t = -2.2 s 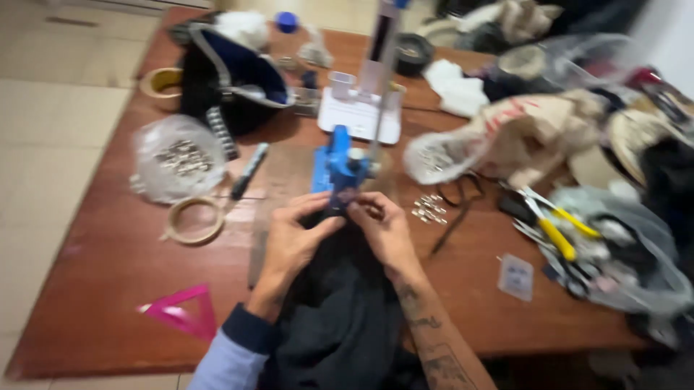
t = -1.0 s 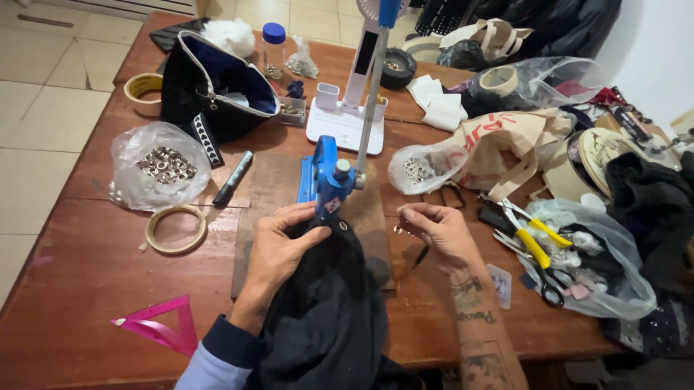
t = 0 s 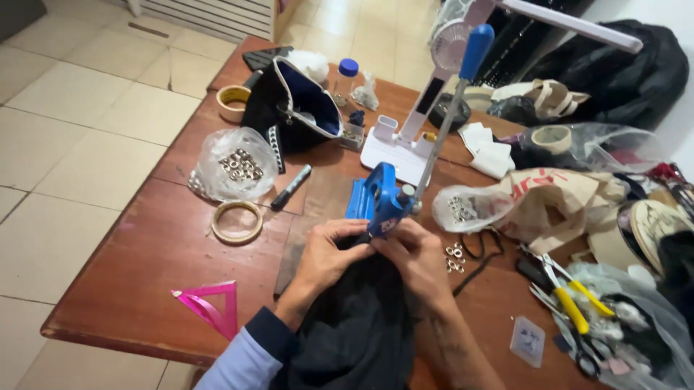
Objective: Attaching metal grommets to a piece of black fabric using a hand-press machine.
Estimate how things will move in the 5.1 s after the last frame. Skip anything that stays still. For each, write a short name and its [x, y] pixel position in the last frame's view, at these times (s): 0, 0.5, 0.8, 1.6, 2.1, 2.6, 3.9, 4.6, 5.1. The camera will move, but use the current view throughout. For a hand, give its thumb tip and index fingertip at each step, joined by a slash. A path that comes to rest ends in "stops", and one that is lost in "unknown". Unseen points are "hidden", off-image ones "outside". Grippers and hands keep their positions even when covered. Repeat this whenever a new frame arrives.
black fabric: [356, 325] [356, 328] [357, 329] [358, 332] [364, 324] [353, 321] [349, 319] [411, 374] [370, 338]
press lever with blue grip: [451, 110] [451, 110] [451, 110] [451, 110] [470, 114] [423, 261] [455, 117] stops
left hand: [373, 252]/[370, 231] [374, 250]/[370, 229] [374, 251]/[370, 229] [375, 254]/[372, 233] [371, 254]/[373, 231] [368, 254]/[367, 234] [344, 226]/[341, 229] [312, 327]/[304, 331] [308, 277]/[308, 263]
right hand: [370, 242]/[377, 241] [359, 245]/[371, 235] [359, 249]/[371, 236] [363, 256]/[376, 235] outside/[487, 14] [433, 357]/[420, 369] [380, 228]/[378, 237] [529, 342]/[517, 335] [447, 294]/[445, 292]

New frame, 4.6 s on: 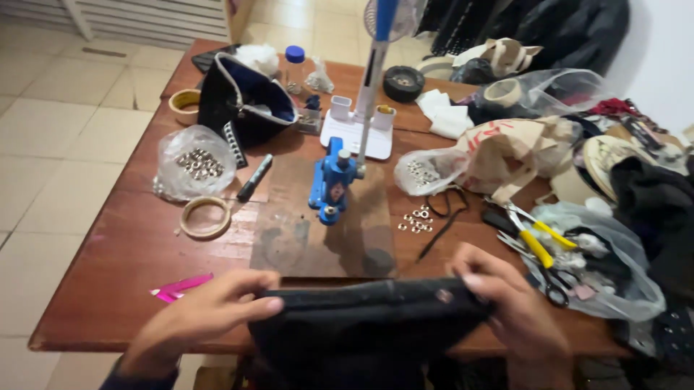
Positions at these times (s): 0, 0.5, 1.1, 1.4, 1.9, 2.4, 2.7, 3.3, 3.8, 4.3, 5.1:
black fabric: [369, 330] [340, 309] [347, 288] [343, 286] [342, 299] [342, 317] [338, 305] [326, 299] stops
silver metal grommet: hidden hidden [415, 218] [403, 219] [333, 208] [335, 213] [335, 213] hidden hidden hidden hidden
left hand: [274, 303]/[268, 308] [273, 261]/[271, 248] [307, 263]/[311, 248] [295, 271]/[298, 255] [318, 260]/[319, 250] [344, 253]/[339, 247] [326, 232]/[325, 231] [320, 210]/[317, 213] [335, 217]/[336, 200] [333, 218]/[333, 200] [335, 223]/[332, 206]
right hand: [472, 283]/[463, 280] [411, 258]/[409, 257] [418, 227]/[416, 214] [404, 223]/[405, 218] [334, 211]/[337, 200] [363, 257]/[370, 247] [351, 229]/[354, 228] [339, 207]/[344, 208] [342, 204]/[344, 205] [343, 205]/[346, 206] [358, 204]/[364, 199]

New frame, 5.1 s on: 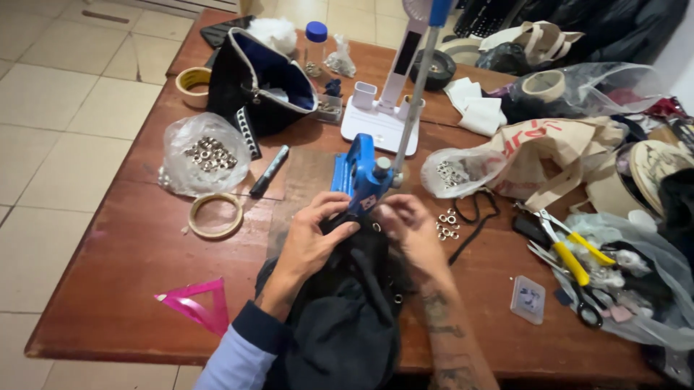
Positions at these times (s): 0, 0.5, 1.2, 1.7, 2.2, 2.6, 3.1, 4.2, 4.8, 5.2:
press lever with blue grip: [420, 81] [420, 81] [420, 81] [420, 81] [420, 81] [420, 81] [420, 81] [420, 81] [428, 84] [398, 251]
small silver grommet washer: hidden [392, 281] [386, 285] hidden hidden hidden [391, 289] stops
small silver grommet washer: hidden [448, 172] [441, 171] [352, 222] hidden hidden hidden [350, 220] stops
left hand: [356, 229]/[354, 210] [358, 230]/[356, 210] [355, 231]/[353, 210] [352, 234]/[351, 213] [351, 235]/[350, 213] [353, 243]/[353, 210] [346, 219]/[351, 190] [351, 236]/[350, 215] stops
right hand: [381, 207]/[387, 200] [450, 177]/[446, 169] [438, 179]/[442, 176] [352, 227]/[351, 222] [341, 229]/[349, 214] [340, 234]/[357, 215] [342, 233]/[357, 217] [346, 238]/[354, 221] outside [421, 366]/[409, 374]

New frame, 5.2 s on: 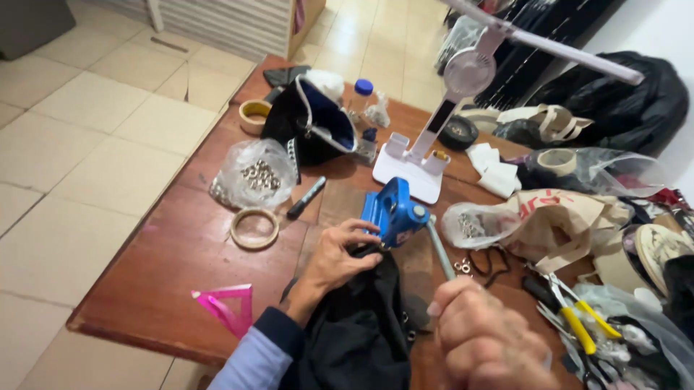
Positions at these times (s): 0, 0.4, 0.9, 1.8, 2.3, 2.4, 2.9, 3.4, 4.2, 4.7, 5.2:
black fabric: [360, 330] [354, 323] [357, 331] [358, 336] outside outside outside outside [392, 326] [386, 326] [377, 340]
press lever with blue grip: [448, 271] [429, 304] [483, 136] [472, 142] stops
small silver grommet washer: [408, 317] [407, 316] [407, 314] [423, 280] hidden hidden hidden hidden hidden hidden hidden
silver metal grommet: [385, 248] [384, 246] [383, 244] [399, 273] hidden hidden hidden hidden hidden hidden hidden
small silver grommet washer: [385, 248] [384, 246] [383, 244] [399, 273] hidden hidden hidden hidden hidden hidden hidden
silver metal grommet: hidden hidden hidden hidden hidden hidden hidden hidden [472, 263] [470, 253] [411, 241]
left hand: [376, 259]/[380, 244] [374, 258]/[377, 243] [376, 255]/[379, 241] [373, 265]/[369, 266] outside outside [326, 367]/outside outside [372, 321]/[386, 298] [357, 325]/[365, 310] [347, 334]/[356, 316]
right hand: [474, 361]/[451, 378] [417, 347]/[414, 357] [545, 38]/[520, 31] [413, 265]/[415, 271] outside outside [531, 381]/[535, 383] outside [477, 277]/[478, 265] [477, 261]/[474, 254] [414, 252]/[414, 239]

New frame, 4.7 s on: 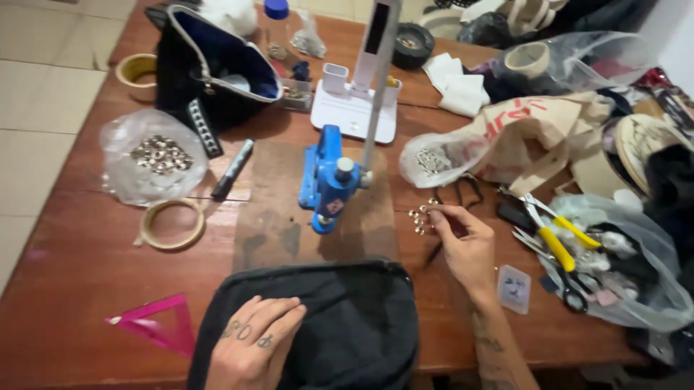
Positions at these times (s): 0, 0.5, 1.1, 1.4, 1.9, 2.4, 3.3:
black fabric: [331, 325] [320, 347] [336, 354] [336, 356] [315, 332] [313, 319] [315, 328]
silver metal grommet: [426, 210] [353, 214] [325, 230] [325, 230] [325, 230] hidden hidden
left hand: [298, 331]/[303, 313] [284, 347]/[289, 326] [333, 284]/[337, 265] [344, 281]/[343, 278] [310, 242]/[310, 238] [306, 222]/[301, 218] [327, 239]/[322, 221]
right hand: [434, 218]/[431, 209] [358, 226]/[358, 209] [387, 260]/[375, 242] [387, 267]/[383, 268] [341, 228]/[339, 231] [336, 213]/[336, 209] [340, 216]/[344, 209]

